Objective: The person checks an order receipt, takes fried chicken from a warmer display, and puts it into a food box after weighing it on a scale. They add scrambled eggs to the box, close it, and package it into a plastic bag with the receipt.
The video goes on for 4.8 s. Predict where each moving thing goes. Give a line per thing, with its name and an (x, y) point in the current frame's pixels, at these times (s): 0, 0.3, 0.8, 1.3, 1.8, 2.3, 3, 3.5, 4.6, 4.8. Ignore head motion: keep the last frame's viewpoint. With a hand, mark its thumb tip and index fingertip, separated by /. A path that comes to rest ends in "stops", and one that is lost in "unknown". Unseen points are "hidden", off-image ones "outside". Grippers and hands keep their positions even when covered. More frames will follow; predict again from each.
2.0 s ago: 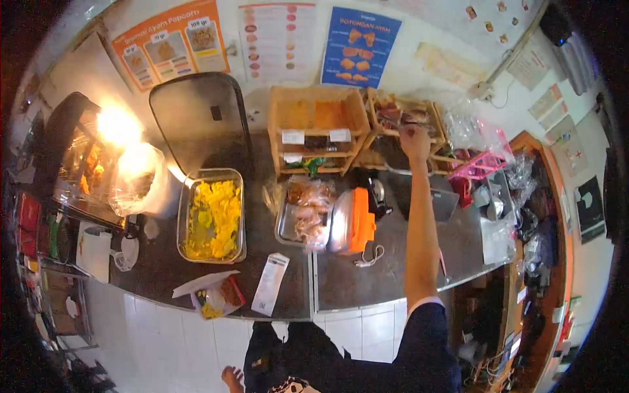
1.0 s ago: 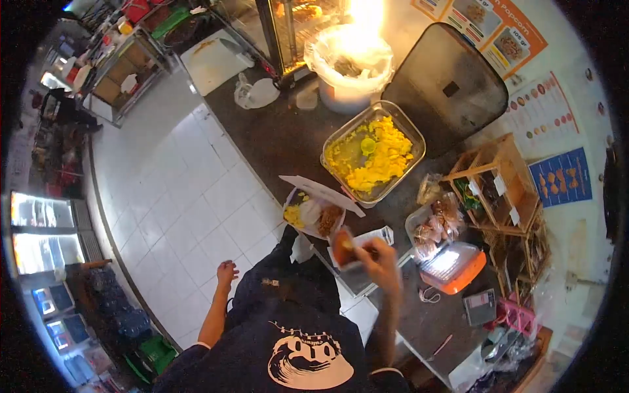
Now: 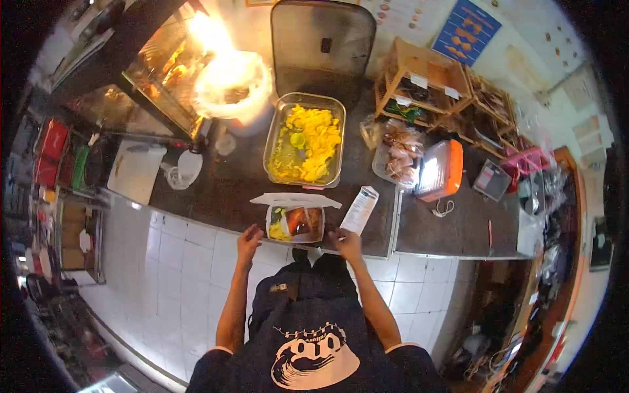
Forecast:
white and red food box: (296, 221) (296, 221) (296, 221) (296, 221) (296, 221) (296, 221) (296, 221) (296, 221) (305, 229) (310, 232)
red sauce packet: (298, 221) (298, 221) (298, 221) (298, 221) (298, 221) (298, 221) (298, 221) (298, 221) (305, 227) (312, 230)
pink pen: (490, 235) (490, 235) (490, 235) (490, 235) (491, 229) (438, 252) (371, 224) (371, 216) (404, 213) (404, 213)
left hand: (261, 232)/(257, 226) (254, 202)/(249, 184) (301, 257)/(302, 251) (350, 239)/(350, 226) (354, 240)/(354, 227) (363, 234)/(358, 225) (355, 236)/(350, 226) (358, 234)/(351, 226) (275, 234)/(280, 238) (284, 237)/(281, 237)
right hand: (333, 233)/(337, 232) (342, 209)/(343, 191) (368, 275)/(376, 270) (422, 278)/(427, 277) (493, 236)/(497, 233) (436, 245)/(435, 245) (367, 218)/(368, 216) (365, 211)/(366, 208) (332, 236)/(335, 226) (340, 235)/(344, 229)

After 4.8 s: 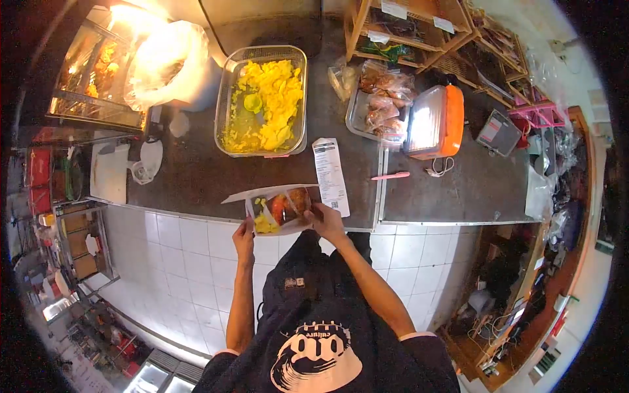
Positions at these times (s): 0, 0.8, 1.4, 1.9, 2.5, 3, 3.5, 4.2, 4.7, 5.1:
white and red food box: (278, 209) (279, 214) (279, 213) (280, 212) (281, 213) (285, 211) (287, 208) (290, 205) (292, 202) (286, 189)
strip of clear tape: hidden hidden hidden hidden hidden hidden hidden hidden (464, 137) (384, 202)
left hand: (249, 220)/(248, 217) (252, 219)/(247, 215) (252, 221)/(254, 216) (266, 212)/(251, 196) (265, 235)/(265, 196) (275, 241)/(269, 219) (284, 232)/(289, 219) (290, 229)/(295, 217) (293, 225)/(296, 213) (295, 211)/(290, 199)
right hand: (308, 214)/(314, 203) (310, 210)/(315, 200) (305, 207)/(308, 211) (292, 209)/(295, 188) (303, 231)/(284, 203) (313, 223)/(302, 213) (322, 225)/(311, 217) (468, 105)/(464, 110) (465, 135)/(468, 137) (391, 204)/(388, 202)

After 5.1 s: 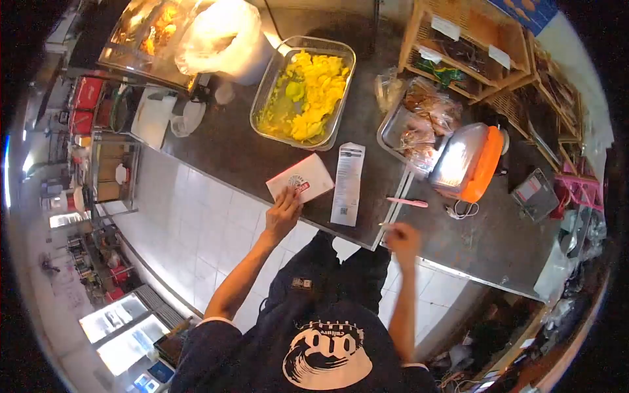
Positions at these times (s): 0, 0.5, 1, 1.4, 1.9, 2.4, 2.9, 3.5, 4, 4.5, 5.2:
white and red food box: (301, 181) (300, 182) (307, 180) (303, 184) (479, 254) (494, 239) stops
order receipt with QR code: (347, 184) (347, 184) (347, 180) (383, 212) (486, 236) (481, 250) (481, 250) (481, 250) (481, 250) (481, 250) hidden
strip of clear tape: (385, 226) (314, 208) hidden hidden hidden hidden hidden hidden hidden hidden hidden
clear plastic carrier bag: (553, 278) (553, 278) (553, 278) (553, 278) (553, 278) (553, 278) (553, 278) (560, 276) (552, 300) (546, 338) (536, 339)
left hand: (300, 205)/(299, 192) (297, 205)/(295, 193) (299, 210)/(284, 163) (306, 212)/(291, 175) (483, 276)/(494, 252) (485, 269)/(497, 239) (437, 295)/(427, 276) (457, 303)/(454, 301) (563, 288)/(558, 288) (551, 337)/(549, 333) (559, 329)/(560, 324)
right hand: (392, 230)/(390, 228) (313, 204)/(318, 206) (351, 196)/(364, 196) (401, 231)/(404, 231) (499, 248)/(500, 246) (517, 229)/(526, 218) (527, 240)/(537, 230) (554, 295)/(555, 294) (547, 327)/(550, 321) (548, 351)/(555, 345) (543, 339)/(544, 337)

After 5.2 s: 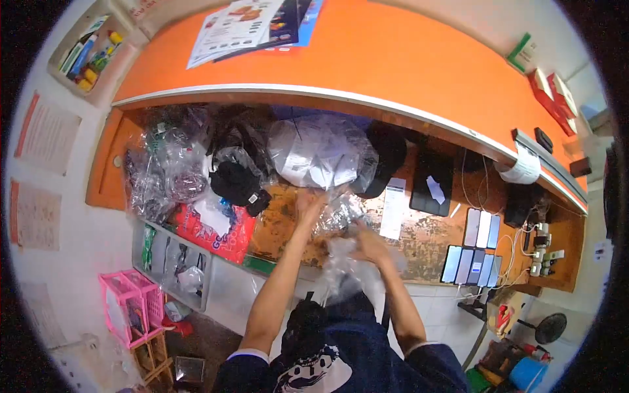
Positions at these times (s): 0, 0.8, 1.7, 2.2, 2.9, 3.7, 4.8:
clear plastic carrier bag: (352, 267) (376, 238) (340, 219) (299, 182) (323, 216) (320, 227) (308, 229)
clear bag stuffed with paper slips: (320, 152) (321, 165) (318, 168) (303, 182) (313, 235) (303, 244) (303, 244)
small clear plastic wrapper: (341, 211) (341, 211) hidden hidden hidden (422, 209) (386, 246)
crumpled paper scrap: (435, 190) (435, 190) (435, 190) (435, 190) (435, 190) (433, 186) (390, 220)
left hand: (326, 195)/(318, 190) (295, 170)/(275, 166) (291, 186)/(286, 178) (293, 207)/(287, 201) (255, 173)/(258, 171) (261, 211)/(252, 199) (263, 243)/(251, 245)
right hand: (348, 255)/(352, 235) (373, 216)/(357, 203) (335, 185)/(332, 179) (312, 173)/(313, 170) (319, 203)/(326, 188) (439, 183)/(446, 178) (394, 224)/(399, 211)

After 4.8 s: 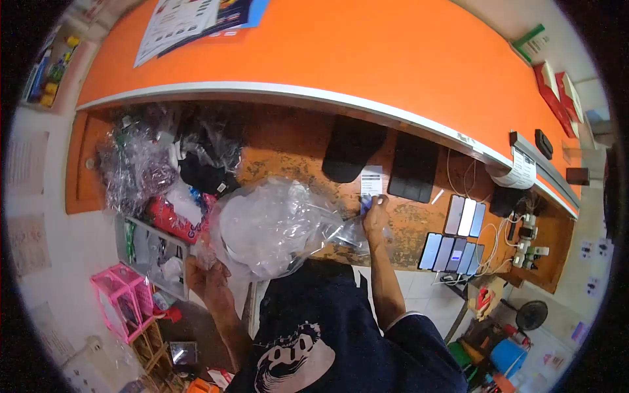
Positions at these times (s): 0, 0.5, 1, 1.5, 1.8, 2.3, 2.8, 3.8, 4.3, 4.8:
clear plastic carrier bag: (270, 231) (257, 236) (237, 256) (267, 291) (256, 329) (224, 387) (197, 383) (219, 384) (228, 381) (225, 384)
clear bag stuffed with paper slips: (272, 226) (272, 226) (276, 214) (299, 184) (286, 181) (278, 215) stops
small clear plastic wrapper: (362, 232) (376, 227) hidden hidden hidden hidden hidden hidden hidden hidden
crumpled paper scrap: (367, 203) (367, 205) (248, 222) hidden hidden hidden hidden hidden hidden hidden
left hand: (217, 265)/(207, 265) (209, 270)/(199, 277) (245, 277)/(236, 277) (226, 249)/(207, 239) (221, 313)/(200, 303) (232, 380)/(226, 375) outside/(196, 392) (226, 382)/(224, 380) (235, 380)/(235, 377) outside
right hand: (369, 211)/(375, 198) (373, 206)/(367, 184) (259, 239)/(261, 234) (266, 196)/(267, 185) (276, 181)/(278, 166) outside/(200, 390) (191, 380)/(196, 380) (217, 385)/(211, 382) (217, 379)/(217, 380) (205, 364)/(206, 364)

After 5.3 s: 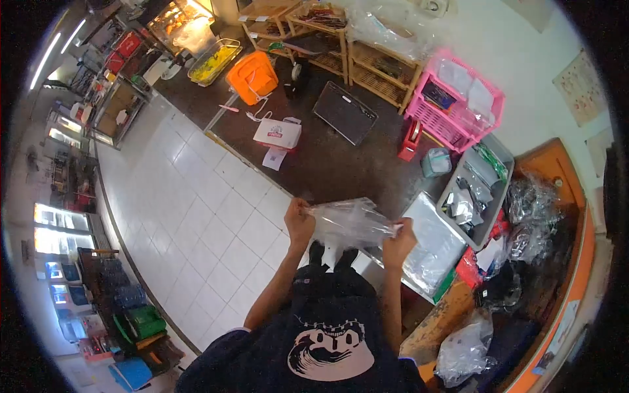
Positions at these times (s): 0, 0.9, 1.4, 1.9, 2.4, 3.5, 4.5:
clear plastic carrier bag: (350, 223) (367, 217) (364, 209) (365, 211) (355, 226) (343, 223) (351, 203)
left hand: (310, 211)/(308, 208) (358, 218)/(355, 212) (332, 207)/(333, 197) (352, 202)/(352, 197) (339, 198)/(339, 194) (316, 204)/(319, 206) (320, 196)/(321, 192)
right hand: (387, 225)/(397, 223) (358, 229)/(360, 219) (371, 202)/(375, 200) (363, 223)/(369, 203) (381, 219)/(386, 207) (388, 216)/(390, 215) (372, 213)/(376, 207)

